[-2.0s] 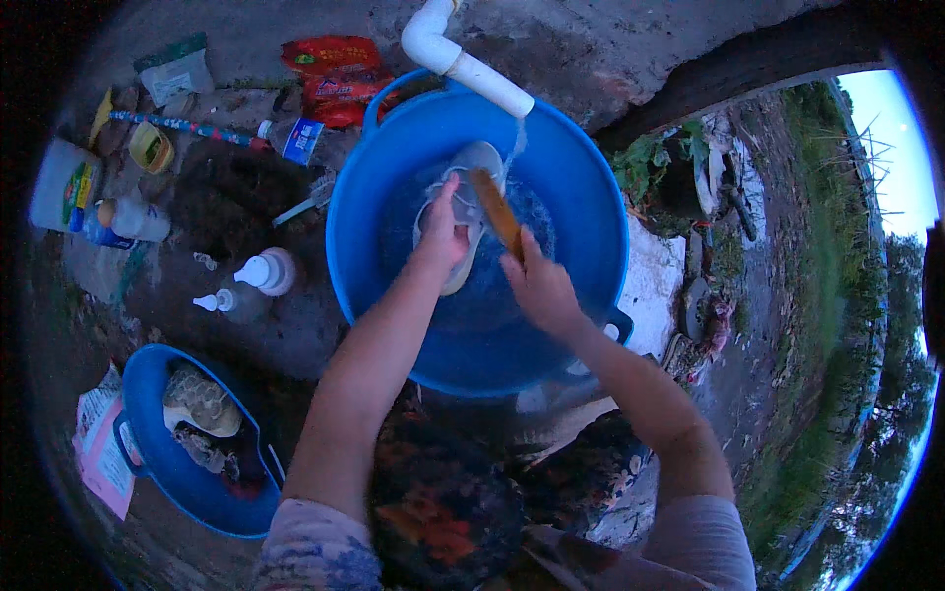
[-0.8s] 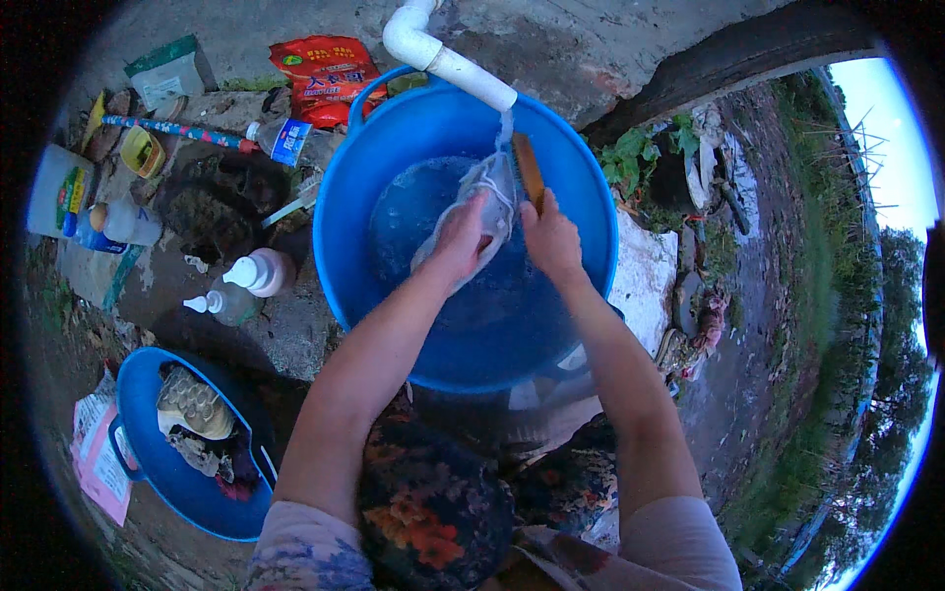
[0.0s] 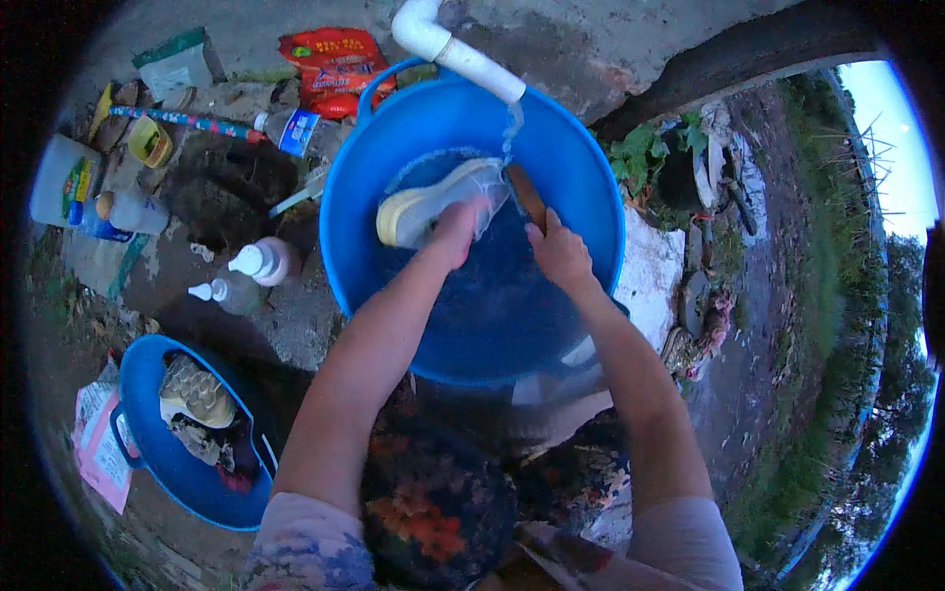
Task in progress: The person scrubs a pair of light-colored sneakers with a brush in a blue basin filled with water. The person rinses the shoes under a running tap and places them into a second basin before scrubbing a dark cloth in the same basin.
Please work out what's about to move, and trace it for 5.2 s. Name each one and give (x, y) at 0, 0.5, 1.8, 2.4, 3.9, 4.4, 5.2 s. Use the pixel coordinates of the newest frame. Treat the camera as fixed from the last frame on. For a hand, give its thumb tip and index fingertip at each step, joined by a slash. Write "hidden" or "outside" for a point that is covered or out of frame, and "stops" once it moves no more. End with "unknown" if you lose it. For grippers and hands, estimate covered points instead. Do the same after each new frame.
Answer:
wooden scrub brush: (527, 197) (528, 192) (511, 195) (489, 192) (500, 186) (540, 173) (526, 203)
light gray sneaker with cream sole: (440, 204) (470, 184) (476, 243) (469, 248) (479, 203) (453, 210) (466, 194)
left hand: (471, 193)/(476, 194) (470, 162)/(490, 174) (484, 245)/(481, 214) (468, 209)/(466, 199) (472, 160)/(482, 155) (490, 189)/(493, 192) (500, 196)/(498, 202)
right hand: (517, 234)/(537, 211) (525, 243)/(551, 217) (505, 235)/(528, 216) (492, 232)/(515, 209) (503, 231)/(538, 198) (531, 222)/(558, 201) (526, 261)/(541, 223)

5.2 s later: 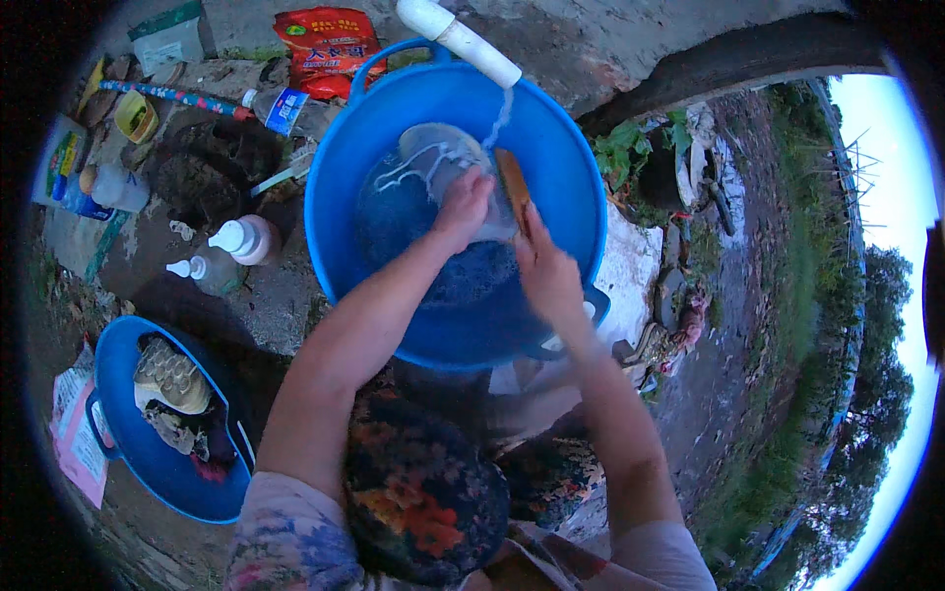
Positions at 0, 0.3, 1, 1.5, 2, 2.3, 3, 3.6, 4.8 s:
wooden scrub brush: (515, 189) (499, 220) (472, 227) (506, 182) (511, 225) (486, 216) (463, 203) (516, 171) (489, 179)
light gray sneaker with cream sole: (455, 179) (455, 185) (435, 184) (448, 208) (426, 223) (438, 246) (455, 173) (433, 190) (457, 179)
left hand: (489, 182)/(486, 189) (481, 207)/(471, 208) (449, 196)/(437, 194) (458, 195)/(448, 194) (456, 217)/(432, 218) (464, 228)/(450, 231) (438, 144)/(464, 144) (490, 188)/(496, 178) (466, 171)/(479, 165)
right hand: (513, 247)/(529, 211) (498, 266)/(517, 234) (486, 253)/(490, 226) (504, 224)/(515, 199) (514, 251)/(524, 228) (501, 240)/(507, 211) (478, 251)/(500, 201) (512, 219)/(532, 183) (495, 229)/(518, 184)

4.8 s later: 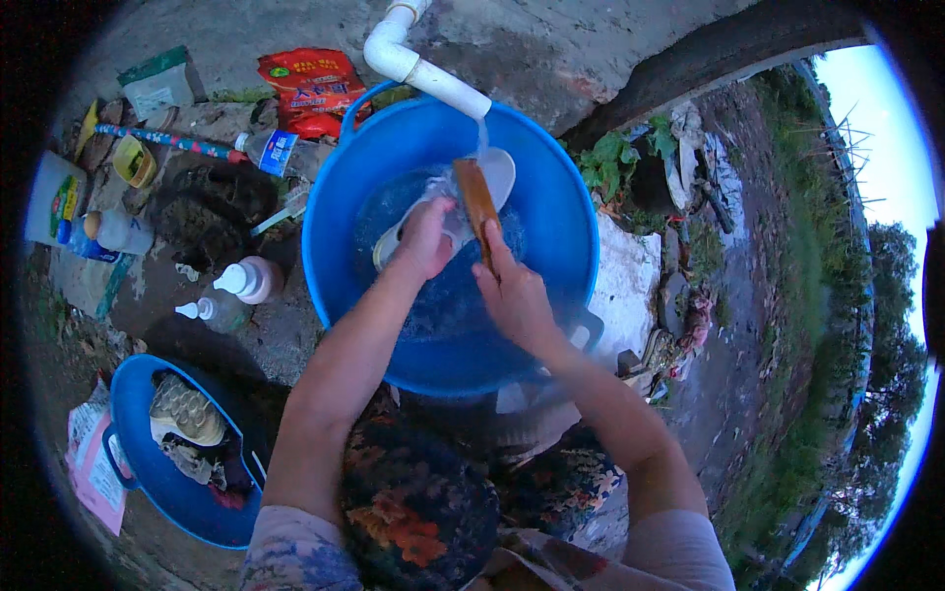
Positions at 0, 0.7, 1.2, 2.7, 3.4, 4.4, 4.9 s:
wooden scrub brush: (478, 205) (516, 207) (483, 258) (493, 218) (474, 203) (526, 281) (569, 223)
light gray sneaker with cream sole: (449, 207) (430, 209) (443, 231) (464, 215) (445, 199) (443, 209) (438, 214)
left hand: (456, 199)/(469, 191) (431, 189)/(442, 187) (438, 180)/(456, 200) (456, 193)/(471, 206) (430, 179)/(463, 193) (449, 212)/(431, 180) (437, 236)/(437, 192)
right hand: (488, 253)/(507, 208) (508, 241)/(525, 216) (500, 303)/(507, 264) (495, 224)/(498, 203) (491, 234)/(487, 211) (550, 305)/(545, 271) (565, 280)/(592, 247)

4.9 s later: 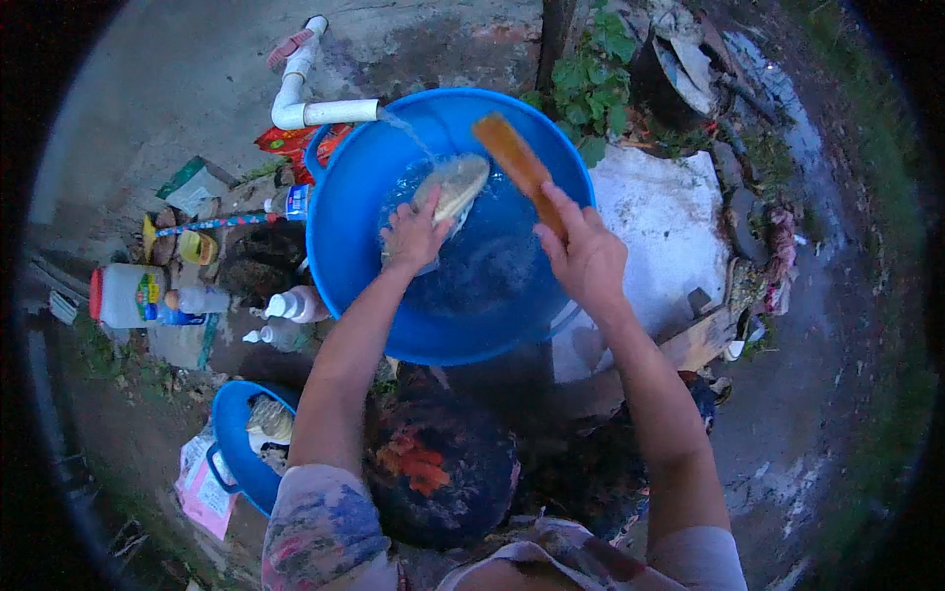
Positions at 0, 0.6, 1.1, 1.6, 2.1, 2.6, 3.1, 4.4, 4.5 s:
wooden scrub brush: (521, 167) (529, 160) (534, 154) (541, 148) (525, 159) (538, 155) (558, 137) (550, 143) (554, 148)
light gray sneaker with cream sole: (443, 204) (436, 219) (432, 217) (422, 195) (430, 216) (439, 213) (439, 171) (430, 176) (405, 186)
left hand: (448, 223)/(435, 185) (448, 243)/(437, 204) (447, 239)/(433, 201) (431, 209)/(414, 171) (441, 230)/(428, 195) (454, 238)/(444, 201) (443, 217)/(420, 149) (397, 200)/(412, 169) (361, 204)/(401, 176)
right hand: (545, 225)/(556, 181) (551, 231)/(563, 185) (555, 226)/(570, 180) (554, 217)/(570, 172) (548, 227)/(562, 180) (555, 225)/(569, 180) (561, 207)/(584, 166) (561, 207)/(572, 168) (564, 207)/(574, 168)

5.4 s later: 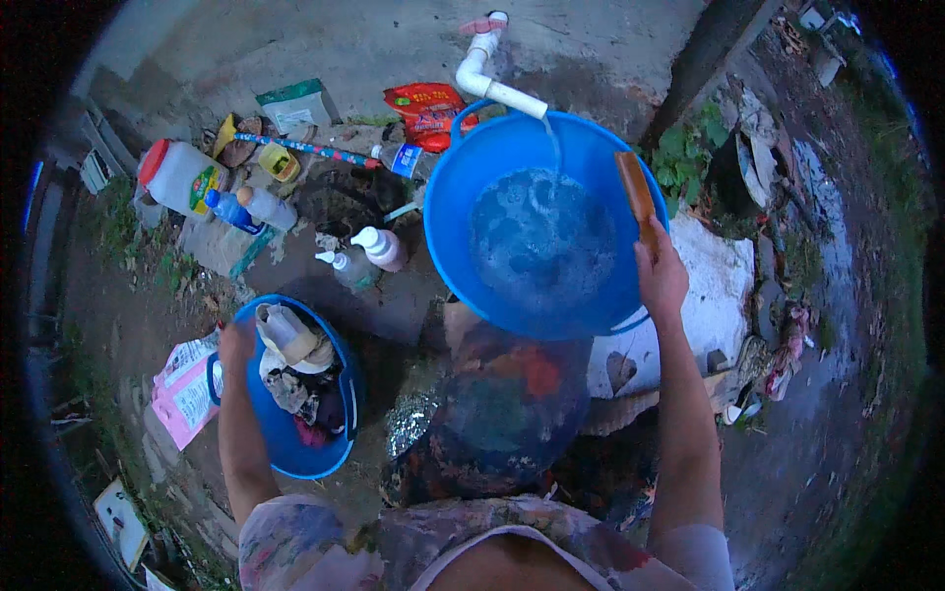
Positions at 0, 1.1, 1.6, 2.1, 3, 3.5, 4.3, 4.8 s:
wooden scrub brush: (638, 197) (647, 199) (638, 206) (599, 235) (577, 243) (577, 235) (583, 231) (607, 197)
dark muddy shoe: (347, 208) (358, 120) (573, 268) (550, 242) (545, 253) (552, 242) (555, 221) (555, 221)
left hand: (256, 315)/(248, 319) (307, 88)/(322, 88) (545, 267)/(557, 256) (530, 247)/(546, 234) (526, 249)/(528, 244) (549, 245)/(537, 226) (555, 214)/(549, 210) (517, 31)/(498, 29)
right hand: (641, 246)/(655, 219) (649, 254)/(664, 225) (640, 255)/(658, 226) (616, 271)/(625, 237) (583, 270)/(597, 247) (582, 262)/(594, 242) (587, 254)/(601, 235) (606, 221)/(623, 213)

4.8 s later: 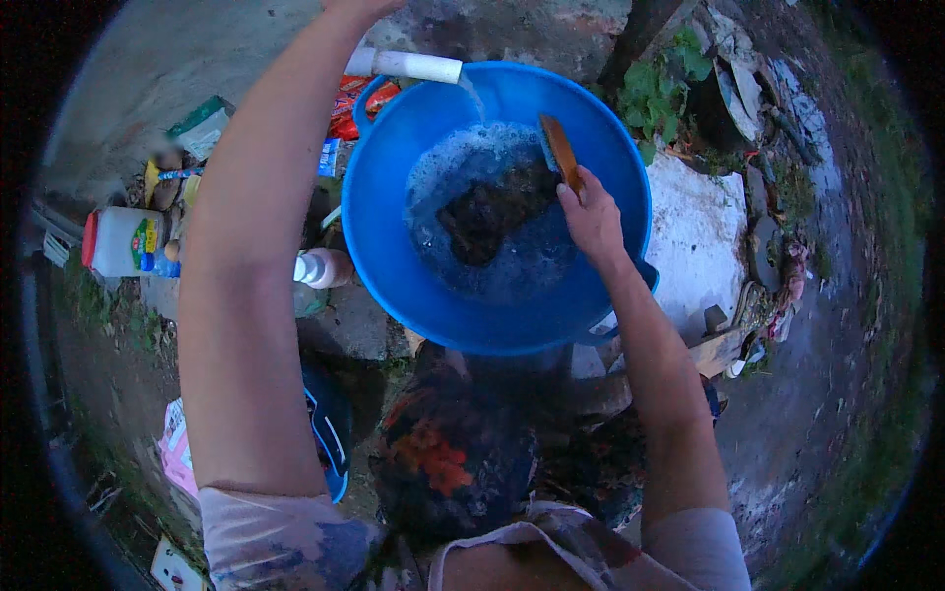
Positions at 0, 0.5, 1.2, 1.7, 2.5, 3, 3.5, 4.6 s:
wooden scrub brush: (561, 155) (558, 152) (549, 187) (544, 184) (531, 178) (523, 172) (491, 202) (526, 173)
dark muddy shoe: (496, 210) (496, 210) (502, 230) (509, 209) (514, 221) (506, 201) (495, 184) (467, 201)
left hand: outside outside (489, 218)/(478, 208) (478, 214)/(472, 204) (506, 193)/(516, 201) (488, 178)/(507, 183) (465, 172)/(488, 180) (510, 211)/(503, 221)
right hand: (564, 187)/(584, 170) (563, 186)/(583, 169) (551, 225)/(568, 197) (554, 206)/(546, 178) (537, 213)/(555, 181) (519, 204)/(544, 176) (499, 247)/(520, 220) (529, 203)/(545, 178)

